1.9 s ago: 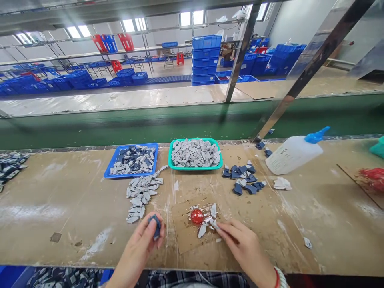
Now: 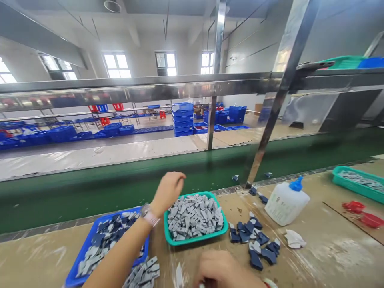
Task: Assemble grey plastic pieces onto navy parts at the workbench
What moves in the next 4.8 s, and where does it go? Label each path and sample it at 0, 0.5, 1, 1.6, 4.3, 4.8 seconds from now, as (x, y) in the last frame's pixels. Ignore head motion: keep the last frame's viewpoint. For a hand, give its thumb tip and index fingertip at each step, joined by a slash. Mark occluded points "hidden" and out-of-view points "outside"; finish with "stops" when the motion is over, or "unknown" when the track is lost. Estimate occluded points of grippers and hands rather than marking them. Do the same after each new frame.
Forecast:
navy plastic part: (236, 178) (220, 190) (192, 211) outside hidden hidden
grey plastic piece: (202, 286) outside outside outside hidden hidden
left hand: (182, 181)/(184, 180) (243, 171)/(241, 167) (199, 215)/(193, 208) outside (244, 168)/(237, 166) outside

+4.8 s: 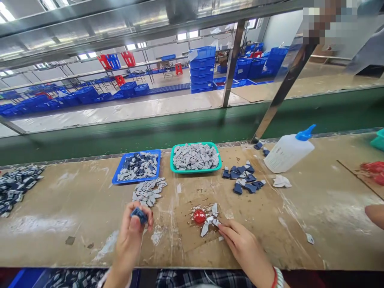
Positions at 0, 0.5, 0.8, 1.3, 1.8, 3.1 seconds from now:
navy plastic part: (140, 215) (192, 232) (192, 232) outside hidden hidden
grey plastic piece: (216, 223) (210, 229) (198, 233) outside hidden hidden
grey plastic piece: hidden hidden hidden hidden (155, 195) (219, 226)
left hand: (136, 215)/(142, 212) (201, 239)/(203, 224) (202, 235)/(205, 230) (64, 287)/(70, 285) (97, 191)/(98, 185) (165, 228)/(173, 233)
right hand: (223, 229)/(216, 230) (213, 237)/(209, 230) (207, 246)/(193, 243) (166, 207)/(166, 209) (161, 195)/(156, 196) (220, 229)/(215, 226)

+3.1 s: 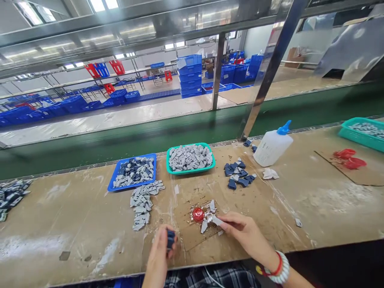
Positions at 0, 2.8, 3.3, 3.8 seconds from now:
left hand: (166, 227)/(174, 233) (185, 252)/(186, 246) unknown
right hand: (219, 222)/(214, 221) (186, 277)/(190, 286) (204, 158)/(203, 157) (201, 145)/(203, 146)

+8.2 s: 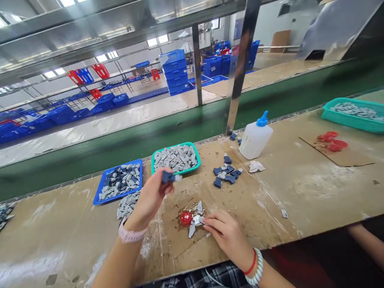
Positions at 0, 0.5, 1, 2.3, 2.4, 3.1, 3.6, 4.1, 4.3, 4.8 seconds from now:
navy plastic part: (169, 177) (158, 263) (183, 245) hidden hidden hidden hidden hidden hidden hidden
grey plastic piece: (200, 219) (202, 225) (191, 242) hidden hidden hidden hidden hidden hidden hidden
navy plastic part: hidden hidden hidden hidden hidden hidden hidden (227, 158) (217, 148) (130, 240)
grey plastic piece: hidden hidden hidden hidden (195, 163) (234, 229) (227, 225) (220, 215) (207, 221) (200, 225)
left hand: (161, 170)/(173, 174) (152, 251)/(165, 255) (197, 255)/(197, 234) (102, 213)/(132, 198) (125, 199)/(152, 188) (177, 173)/(198, 168) (209, 166)/(210, 165) (236, 151)/(234, 153) (221, 154)/(217, 148) (136, 238)/(136, 231)
right hand: (208, 224)/(202, 225) (204, 227)/(201, 227) (198, 251)/(192, 247) (187, 160)/(191, 160) (193, 162)/(196, 162) (238, 233)/(236, 231) (232, 231)/(226, 226) (223, 219)/(218, 216) (212, 223)/(206, 221) (206, 229)/(201, 230)

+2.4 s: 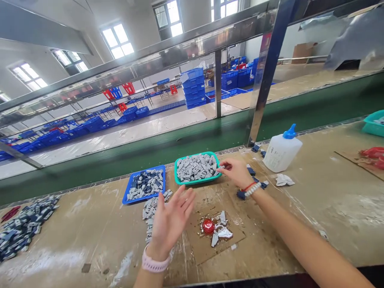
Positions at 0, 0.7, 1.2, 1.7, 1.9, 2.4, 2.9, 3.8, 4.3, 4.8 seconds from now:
navy plastic part: hidden hidden hidden (251, 167) (242, 155) (162, 232) (196, 238) hidden hidden hidden
grey plastic piece: (218, 170) (263, 240) (254, 234) (247, 223) (232, 227) (224, 231) (210, 235) hidden hidden hidden
grey plastic piece: hidden hidden hidden hidden hidden hidden hidden hidden (173, 218) (254, 224)
left hand: (158, 194)/(180, 188) (203, 176)/(222, 174) (234, 172)/(235, 172) (262, 160)/(259, 162) (246, 162)/(242, 155) (168, 232)/(165, 226) (208, 246)/(205, 236) unknown
right hand: (216, 169)/(219, 169) (268, 244)/(264, 243) (260, 240)/(253, 236) (250, 227)/(244, 224) (238, 230)/(232, 227) (232, 236)/(225, 237) (216, 242)/(212, 237) (163, 213)/(166, 209) (172, 225)/(169, 217) (254, 225)/(256, 225)

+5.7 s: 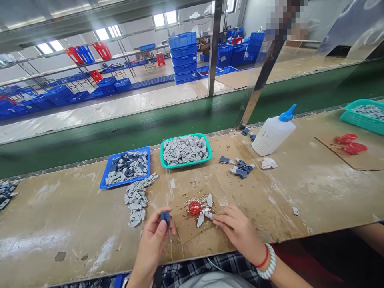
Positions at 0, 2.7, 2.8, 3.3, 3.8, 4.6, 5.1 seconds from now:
navy plastic part: hidden hidden (226, 152) (131, 256) (173, 234) (181, 240) hidden
grey plastic piece: hidden (263, 170) (250, 194) (206, 218) (210, 213) (187, 242) hidden
left hand: (166, 219)/(169, 211) (233, 154)/(228, 151) (232, 157)/(227, 154) (133, 255)/(137, 244) (179, 233)/(180, 224) (179, 235)/(186, 238) unknown
right hand: (216, 220)/(211, 220) (267, 173)/(254, 166) (254, 195)/(242, 188) (212, 223)/(206, 222) (213, 214)/(209, 213) (199, 261)/(190, 262) (150, 190)/(151, 185)

